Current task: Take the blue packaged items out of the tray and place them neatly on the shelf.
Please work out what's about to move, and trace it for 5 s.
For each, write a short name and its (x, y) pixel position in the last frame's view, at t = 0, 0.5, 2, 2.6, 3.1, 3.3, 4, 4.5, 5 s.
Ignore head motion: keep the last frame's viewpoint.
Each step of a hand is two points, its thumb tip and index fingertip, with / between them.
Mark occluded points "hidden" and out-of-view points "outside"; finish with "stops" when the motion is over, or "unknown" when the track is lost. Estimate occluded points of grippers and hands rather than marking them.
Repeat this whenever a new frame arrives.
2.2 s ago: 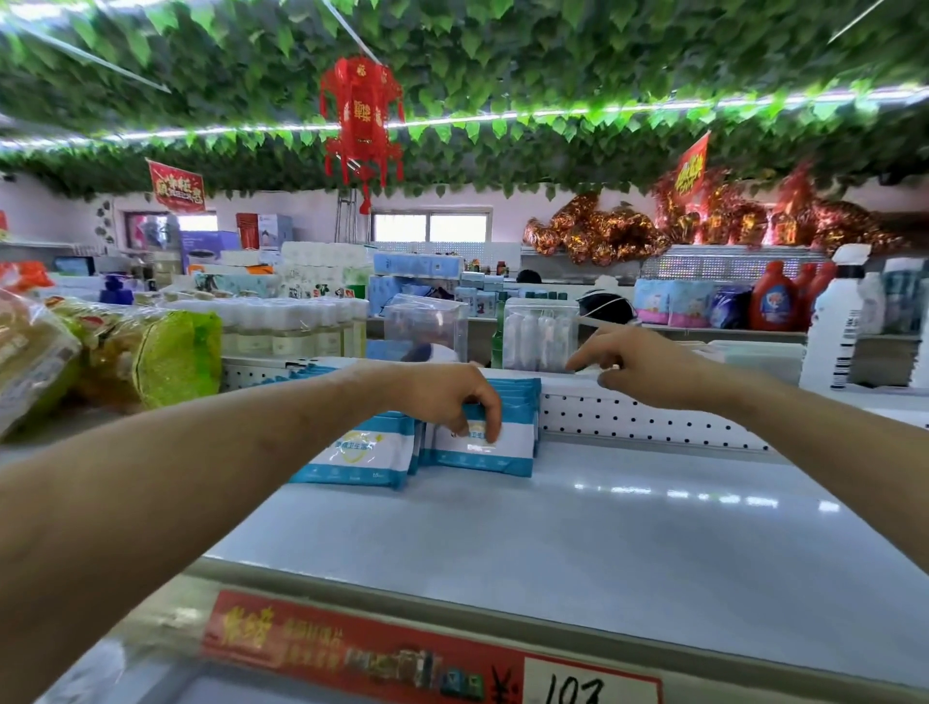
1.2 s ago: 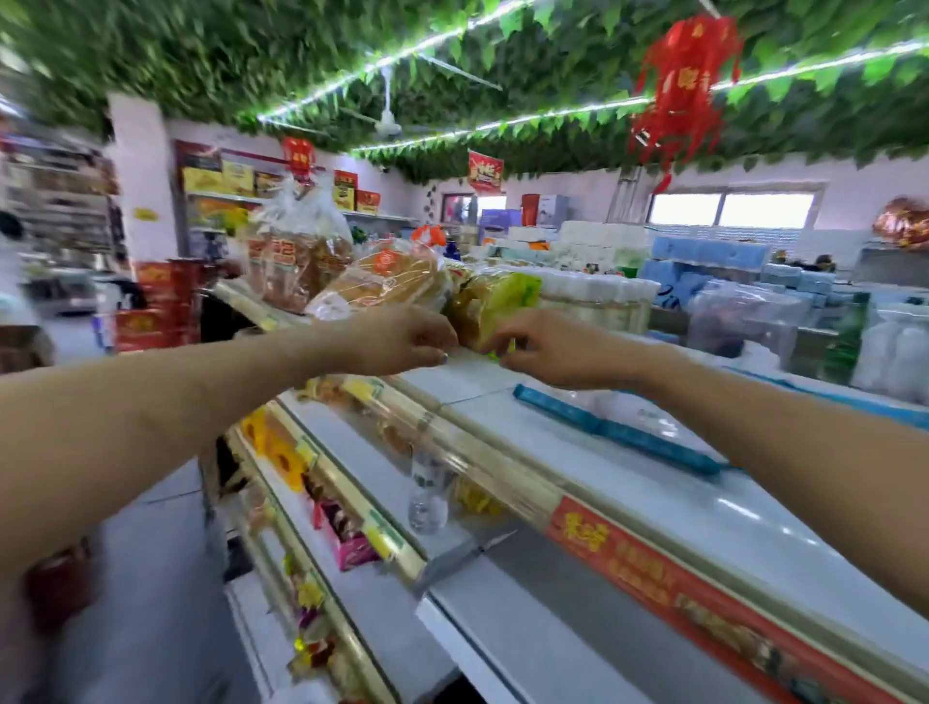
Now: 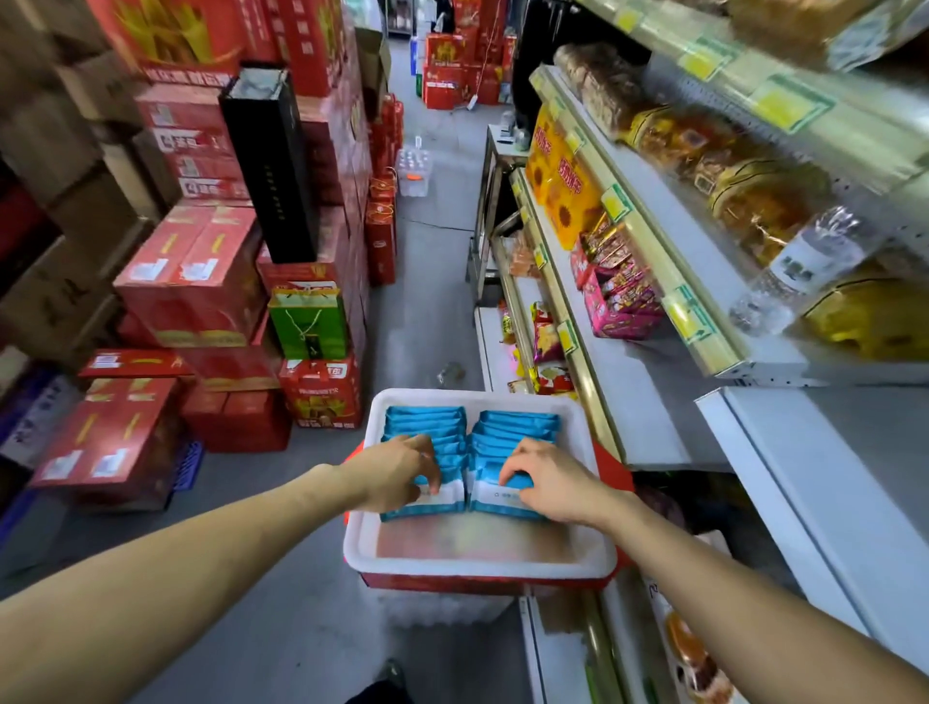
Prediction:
blue and white wipes pack: (427, 495) (428, 508) outside hidden hidden hidden hidden hidden hidden
left hand: (416, 493)/(436, 490) (407, 496)/(437, 512) outside unknown
right hand: (523, 489)/(502, 485) (532, 507)/(499, 508) unknown

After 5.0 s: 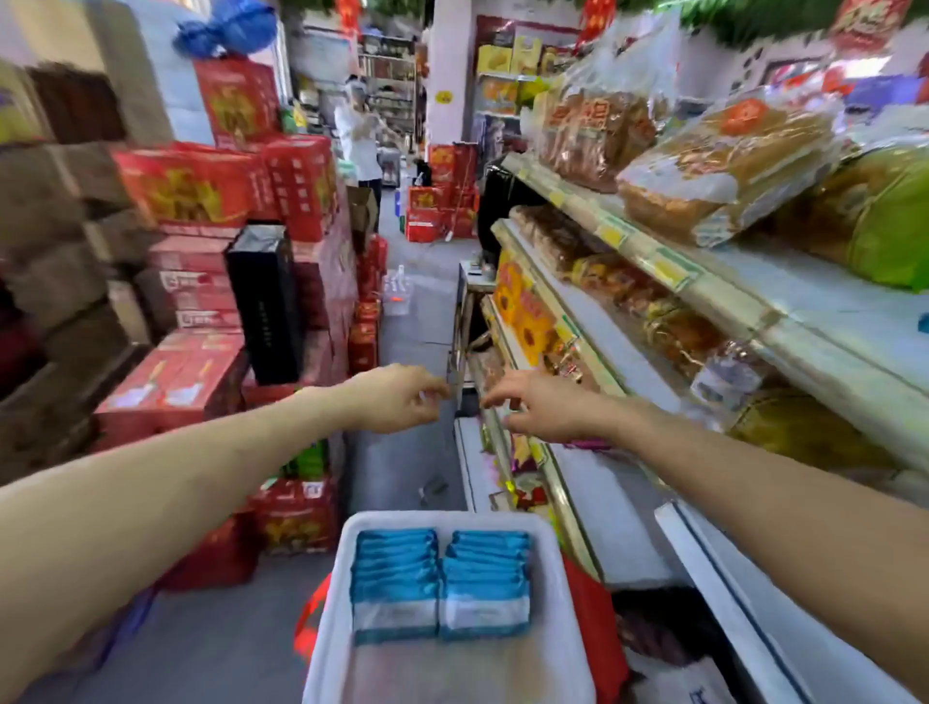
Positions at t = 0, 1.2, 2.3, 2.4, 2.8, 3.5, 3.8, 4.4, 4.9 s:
blue and white wipes pack: (395, 615) (389, 656) (793, 208) (890, 218) outside outside outside outside outside
blue and white wipes pack: (485, 610) (472, 675) outside outside outside outside outside hidden hidden
left hand: (428, 421)/(441, 412) (384, 651)/(414, 662) (763, 209)/(817, 226) (862, 219)/outside outside outside outside outside outside
right hand: (505, 429)/(486, 417) (494, 675)/(465, 675) outside outside outside outside unknown

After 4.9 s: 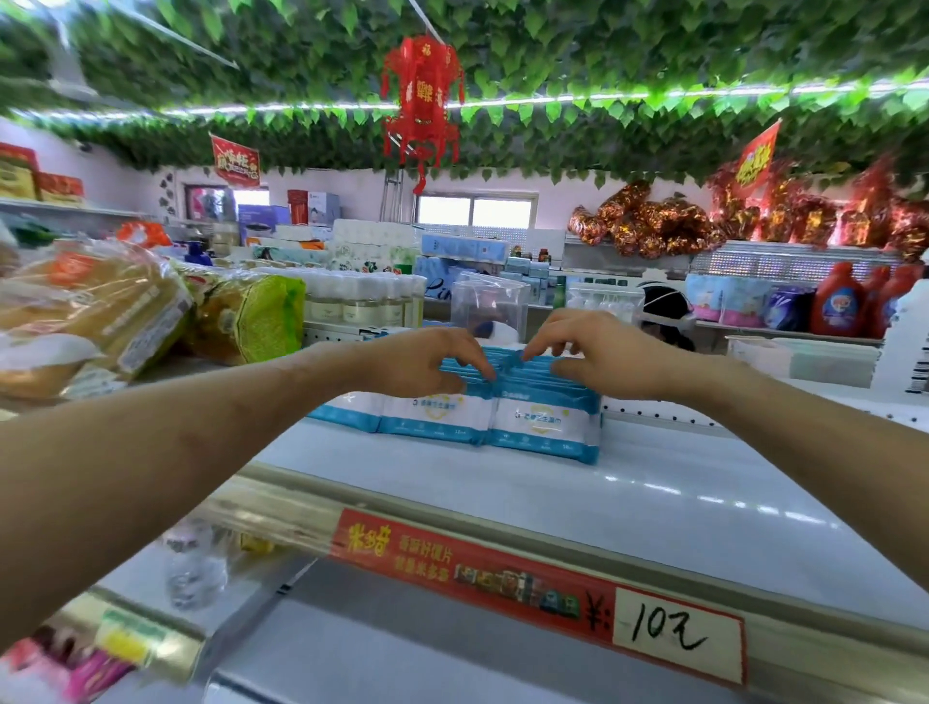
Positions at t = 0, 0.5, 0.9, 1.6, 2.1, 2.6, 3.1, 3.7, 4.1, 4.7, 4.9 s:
blue and white wipes pack: hidden hidden outside outside outside outside outside (448, 346) (534, 311) (562, 291) (640, 297)
blue and white wipes pack: outside outside outside outside outside outside outside (571, 348) (680, 395) (659, 393) (660, 391)
left hand: (466, 383)/(494, 378) (62, 476)/(81, 461) outside outside outside outside outside (432, 342)/(467, 335) (510, 311)/(540, 306) (533, 292)/(567, 286) (614, 301)/(646, 295)
right hand: (552, 369)/(524, 362) (158, 464)/(122, 463) outside outside outside outside (12, 565)/outside (595, 345)/(544, 335) (689, 387)/(644, 384) (676, 383)/(639, 378) (726, 369)/(685, 360)

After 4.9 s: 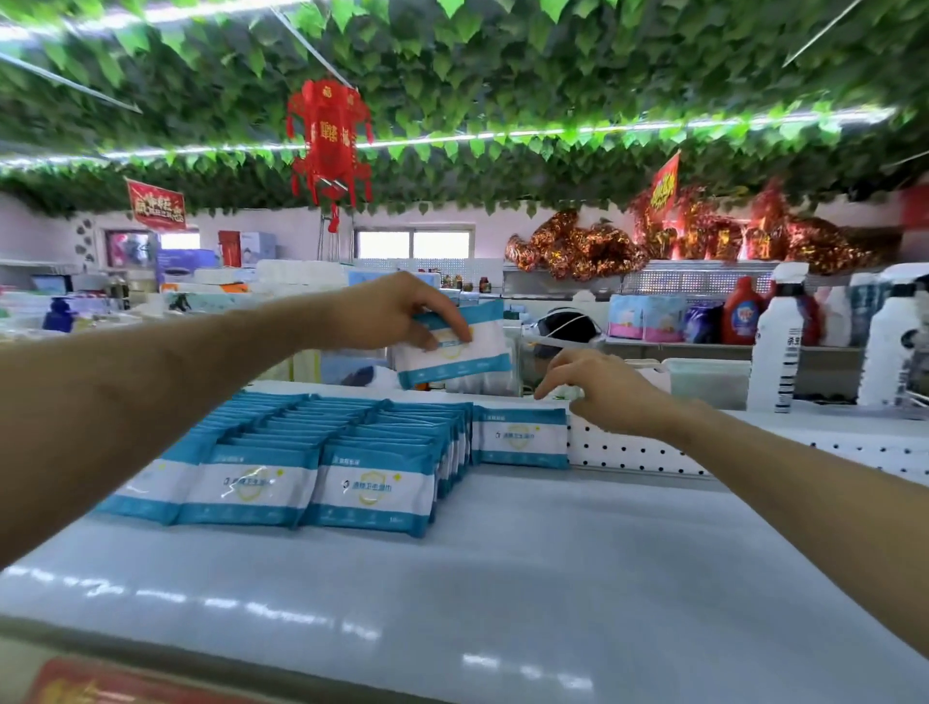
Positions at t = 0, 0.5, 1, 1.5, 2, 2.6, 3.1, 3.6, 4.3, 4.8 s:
blue and white wipes pack: (451, 345) (523, 442) stops
left hand: (444, 346)/(474, 339) (500, 440)/(528, 442) (380, 404)/(398, 391) outside unknown
right hand: (584, 406)/(542, 399) (647, 410)/(613, 412) (464, 398)/(444, 399) outside outside outside outside outside outside outside

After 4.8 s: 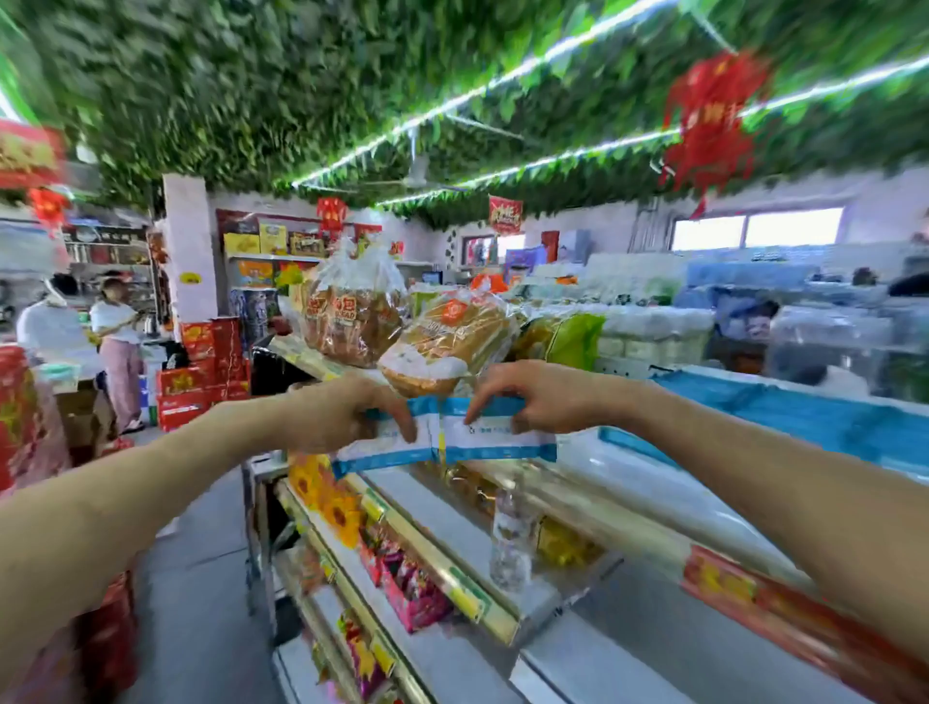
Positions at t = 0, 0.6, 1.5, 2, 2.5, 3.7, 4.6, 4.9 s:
blue and white wipes pack: (386, 438) (880, 358) outside outside outside stops
blue and white wipes pack: (499, 431) outside outside hidden hidden hidden hidden hidden
left hand: (377, 424)/(421, 435) (873, 358)/outside outside outside outside outside outside outside
right hand: (531, 427)/(479, 422) outside outside outside outside outside outside outside

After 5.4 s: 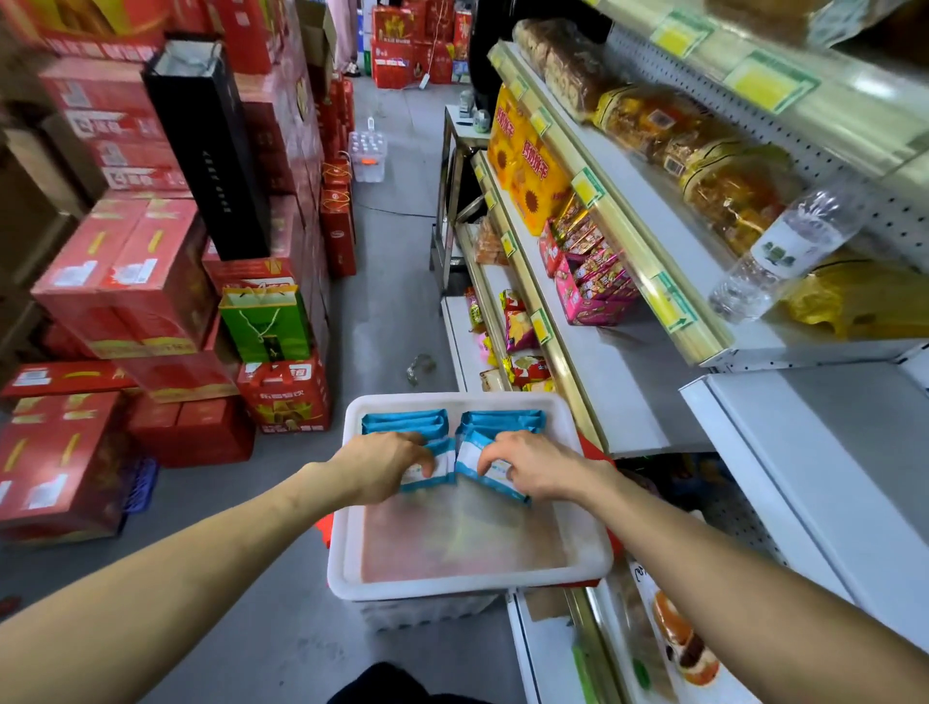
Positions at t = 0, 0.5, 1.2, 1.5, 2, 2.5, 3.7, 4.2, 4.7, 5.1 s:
blue and white wipes pack: (417, 466) (471, 240) outside hidden hidden hidden hidden hidden hidden hidden
blue and white wipes pack: (493, 466) (616, 248) hidden hidden hidden hidden hidden hidden hidden hidden
blue and white wipes pack: hidden (411, 446) (411, 446) (411, 446) (411, 446) (411, 446) (411, 446) (411, 446) (411, 444) (413, 471)
left hand: (399, 464)/(430, 467) (455, 236)/(493, 253) outside unknown
right hand: (518, 465)/(482, 469) (636, 248)/(594, 251) unknown

